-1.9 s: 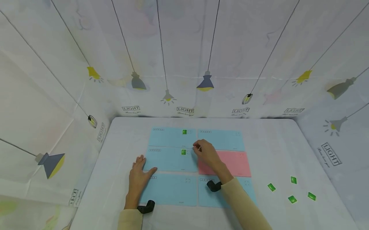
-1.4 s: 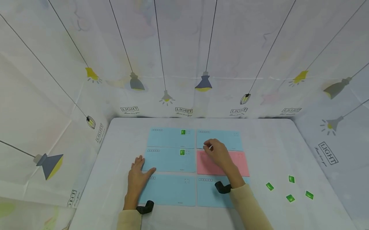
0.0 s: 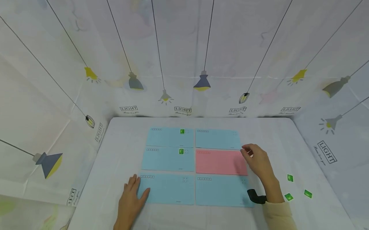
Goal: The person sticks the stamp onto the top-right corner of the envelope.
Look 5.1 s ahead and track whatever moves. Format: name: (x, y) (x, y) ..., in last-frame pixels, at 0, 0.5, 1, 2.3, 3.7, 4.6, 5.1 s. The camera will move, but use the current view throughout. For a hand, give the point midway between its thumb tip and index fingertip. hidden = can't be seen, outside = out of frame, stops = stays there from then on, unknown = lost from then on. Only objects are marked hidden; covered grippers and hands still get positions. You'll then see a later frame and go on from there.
green postage stamp: (268, 185) (268, 185) (268, 185) hidden (267, 185) (270, 180) (265, 176)
left hand: (149, 181) (152, 188) stops
right hand: (245, 149) (258, 152) (266, 159) (268, 178) (270, 178) (274, 174) (268, 173)

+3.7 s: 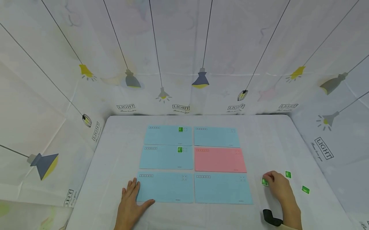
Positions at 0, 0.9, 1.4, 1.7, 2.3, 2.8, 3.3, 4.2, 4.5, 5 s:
green postage stamp: (265, 182) (268, 177) (263, 173) (259, 171) (258, 169) (256, 168) (250, 168) (222, 162) (209, 165) (194, 168)
right hand: (268, 175) (272, 171) (266, 170) (262, 167) (262, 167) (260, 165) (255, 165) (227, 160) (214, 163) (199, 166)

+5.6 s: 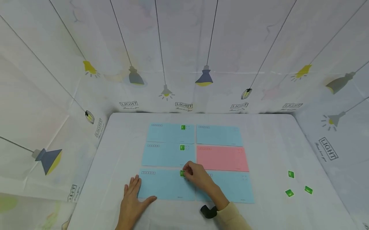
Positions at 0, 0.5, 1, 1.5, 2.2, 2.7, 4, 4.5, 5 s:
left hand: (153, 186) (153, 186) (153, 186) (153, 186) (153, 186) (153, 186) (204, 188) stops
right hand: (188, 171) (186, 171) (186, 172) (186, 172) (192, 167) (203, 163) (233, 162) (235, 162) (239, 164)

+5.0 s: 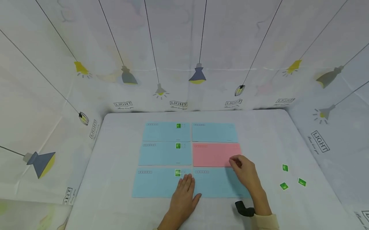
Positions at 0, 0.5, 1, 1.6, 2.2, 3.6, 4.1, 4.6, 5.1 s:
right hand: (234, 160) (252, 161) (268, 163) (276, 170) (279, 178) (281, 184) (280, 183) (290, 181) (286, 187)

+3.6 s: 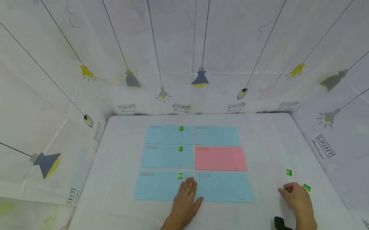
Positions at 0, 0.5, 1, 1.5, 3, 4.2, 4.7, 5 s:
green postage stamp: (287, 190) (287, 190) (287, 190) (286, 191) (267, 175) (241, 168) stops
right hand: (285, 188) (284, 188) (294, 186) (290, 191) (273, 173) (248, 165) (247, 164) (246, 163)

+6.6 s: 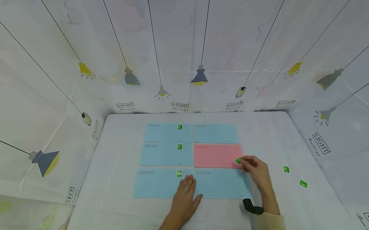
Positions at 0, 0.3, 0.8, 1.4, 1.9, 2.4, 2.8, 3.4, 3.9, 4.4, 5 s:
green postage stamp: (239, 161) (240, 162) (239, 168) (236, 172) stops
right hand: (244, 158) (246, 159) (245, 165) (241, 168) (241, 169) (241, 170) (241, 170) (241, 169) (245, 166) (265, 159) (291, 162)

